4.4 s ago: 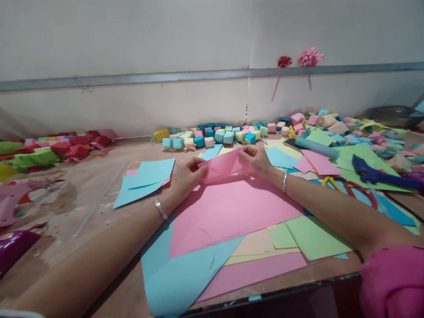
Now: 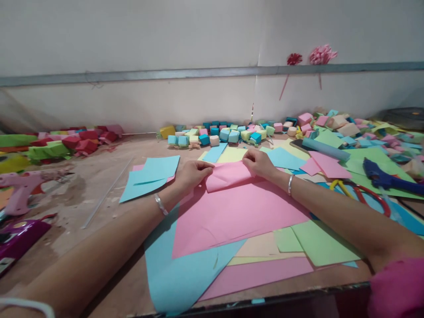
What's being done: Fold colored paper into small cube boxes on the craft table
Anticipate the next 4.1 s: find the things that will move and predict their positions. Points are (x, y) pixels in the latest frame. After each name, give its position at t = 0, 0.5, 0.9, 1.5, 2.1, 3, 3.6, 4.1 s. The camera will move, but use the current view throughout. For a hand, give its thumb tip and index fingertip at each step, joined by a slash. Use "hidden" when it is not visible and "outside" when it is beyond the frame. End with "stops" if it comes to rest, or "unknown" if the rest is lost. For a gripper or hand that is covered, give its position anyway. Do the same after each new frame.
left hand: (212, 170)/(213, 169) (215, 174)/(218, 172) (225, 171)/(224, 177) (235, 179)/(225, 175) unknown
right hand: (245, 160)/(245, 163) (243, 168)/(239, 166) (243, 168)/(239, 170) (243, 168)/(239, 169) (243, 167)/(240, 170) (233, 186)/(241, 180) (247, 180)/(249, 177) (251, 183)/(250, 180)

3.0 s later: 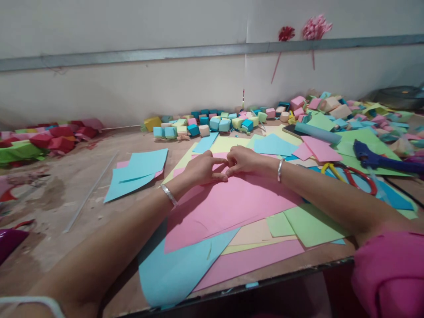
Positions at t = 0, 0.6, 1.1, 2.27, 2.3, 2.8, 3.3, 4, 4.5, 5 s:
small pink paper square: (221, 166) (223, 169) (223, 169) (216, 170) (216, 170) (214, 166) (213, 162) (216, 148) (217, 151) (222, 154)
left hand: (229, 180)/(227, 166) (229, 180)/(227, 165) (205, 189)/(221, 166) (207, 146)/(208, 151) (207, 146)/(208, 151) (195, 136)/(212, 143) unknown
right hand: (225, 177)/(233, 170) (239, 169)/(241, 167) (243, 172)/(242, 169) (228, 166)/(221, 160) (228, 164)/(222, 159) (232, 143)/(228, 151) (233, 146)/(225, 149) (232, 152)/(233, 153) (236, 148)/(239, 150) (238, 142)/(236, 141)

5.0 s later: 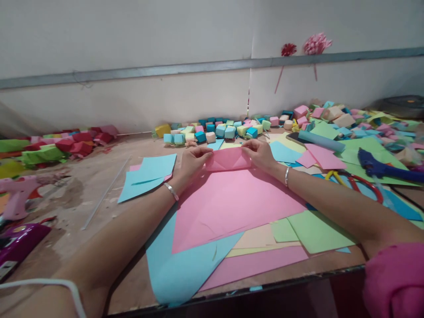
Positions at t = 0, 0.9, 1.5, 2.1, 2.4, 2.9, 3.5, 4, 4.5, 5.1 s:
small pink paper square: (227, 160) (227, 168) (227, 172) (230, 171) stops
left hand: (213, 153)/(213, 152) (210, 163)/(209, 166) (209, 172)/(214, 171) (226, 166)/(221, 173) (225, 168)/(221, 171) (228, 179)/(220, 173) (229, 182)/(220, 174) (226, 175)/(220, 173) stops
right hand: (243, 149)/(241, 147) (242, 155)/(243, 159) (239, 164)/(241, 166) (239, 163)/(240, 165) (239, 163)/(241, 166) (240, 163)/(241, 166) (240, 163)/(240, 166) (234, 161)/(238, 160) (239, 198)/(236, 198) (246, 194)/(251, 195)

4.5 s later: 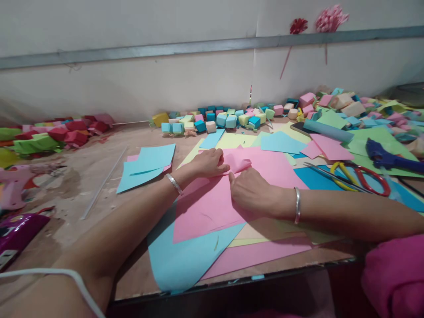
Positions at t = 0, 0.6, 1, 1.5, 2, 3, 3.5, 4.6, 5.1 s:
small pink paper square: (233, 163) (233, 162) (233, 162) (230, 164) (226, 163) (222, 148) (213, 153) (209, 177) (217, 175)
stack of blue and pink paper squares: (147, 166) (147, 166) (147, 166) (147, 166) (147, 166) hidden hidden (135, 165) (159, 178)
left hand: (227, 167)/(221, 164) (227, 167)/(221, 165) (230, 167)/(222, 164) (220, 178)/(220, 163) (206, 163)/(215, 152) (208, 143)/(211, 142) (208, 149)/(204, 146) (170, 185)/(171, 174) (155, 197)/(152, 203)
right hand: (240, 190)/(237, 190) (247, 185)/(253, 187) (246, 186)/(248, 190) (247, 186)/(249, 190) (242, 185)/(243, 187) (230, 162)/(225, 164) (231, 163)/(226, 166) (226, 189)/(220, 193) (228, 187)/(226, 191)

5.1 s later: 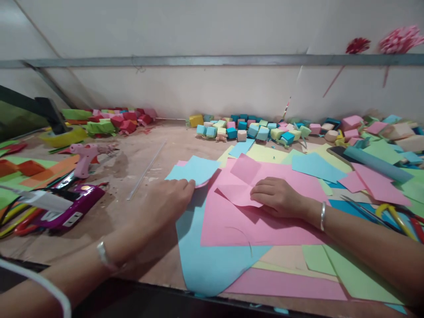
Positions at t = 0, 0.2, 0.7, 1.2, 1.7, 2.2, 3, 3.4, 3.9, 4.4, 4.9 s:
stack of blue and pink paper squares: (190, 174) (197, 177) (190, 189) stops
left hand: (189, 194)/(184, 198) (222, 203)/(203, 199) (229, 217)/(233, 225) (235, 220)/(234, 222) (238, 217)/(237, 221) (235, 216)/(235, 220) (228, 225)/(237, 214) (227, 224)/(236, 216) (238, 215)/(238, 215) (246, 223)/(244, 213) (247, 223)/(245, 211)
right hand: (257, 200)/(254, 203) (260, 203)/(258, 207) (262, 207)/(261, 207) (255, 194)/(260, 199) (259, 195)/(268, 204) (261, 198)/(269, 208) (261, 196)/(266, 205) (264, 202)/(266, 207) (261, 197)/(266, 206) (259, 196)/(267, 198) (271, 202)/(278, 199)

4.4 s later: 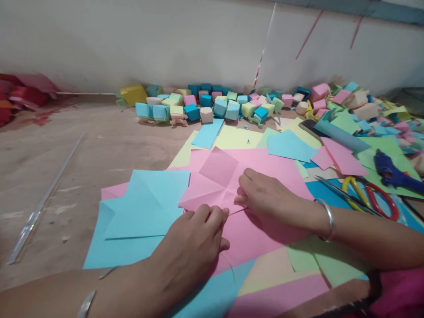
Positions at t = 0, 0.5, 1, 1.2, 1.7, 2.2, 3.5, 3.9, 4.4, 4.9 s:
small pink paper square: (221, 186) (221, 186) (222, 187) (222, 187) (229, 179) (224, 176) (219, 180) stops
left hand: (225, 237)/(222, 223) (226, 238)/(223, 221) (220, 251)/(211, 240) (213, 249)/(203, 259) (225, 238)/(230, 205) (224, 228)/(211, 193) (221, 234)/(210, 223) (211, 218)/(210, 224) (210, 204)/(213, 214) (229, 209)/(215, 209)
right hand: (237, 201)/(246, 199) (251, 204)/(258, 198) (253, 203)/(259, 197) (253, 203)/(259, 197) (258, 163)/(254, 166) (252, 188)/(249, 191) (249, 214)/(239, 200) (244, 205)/(242, 207) (247, 213)/(239, 205) unknown

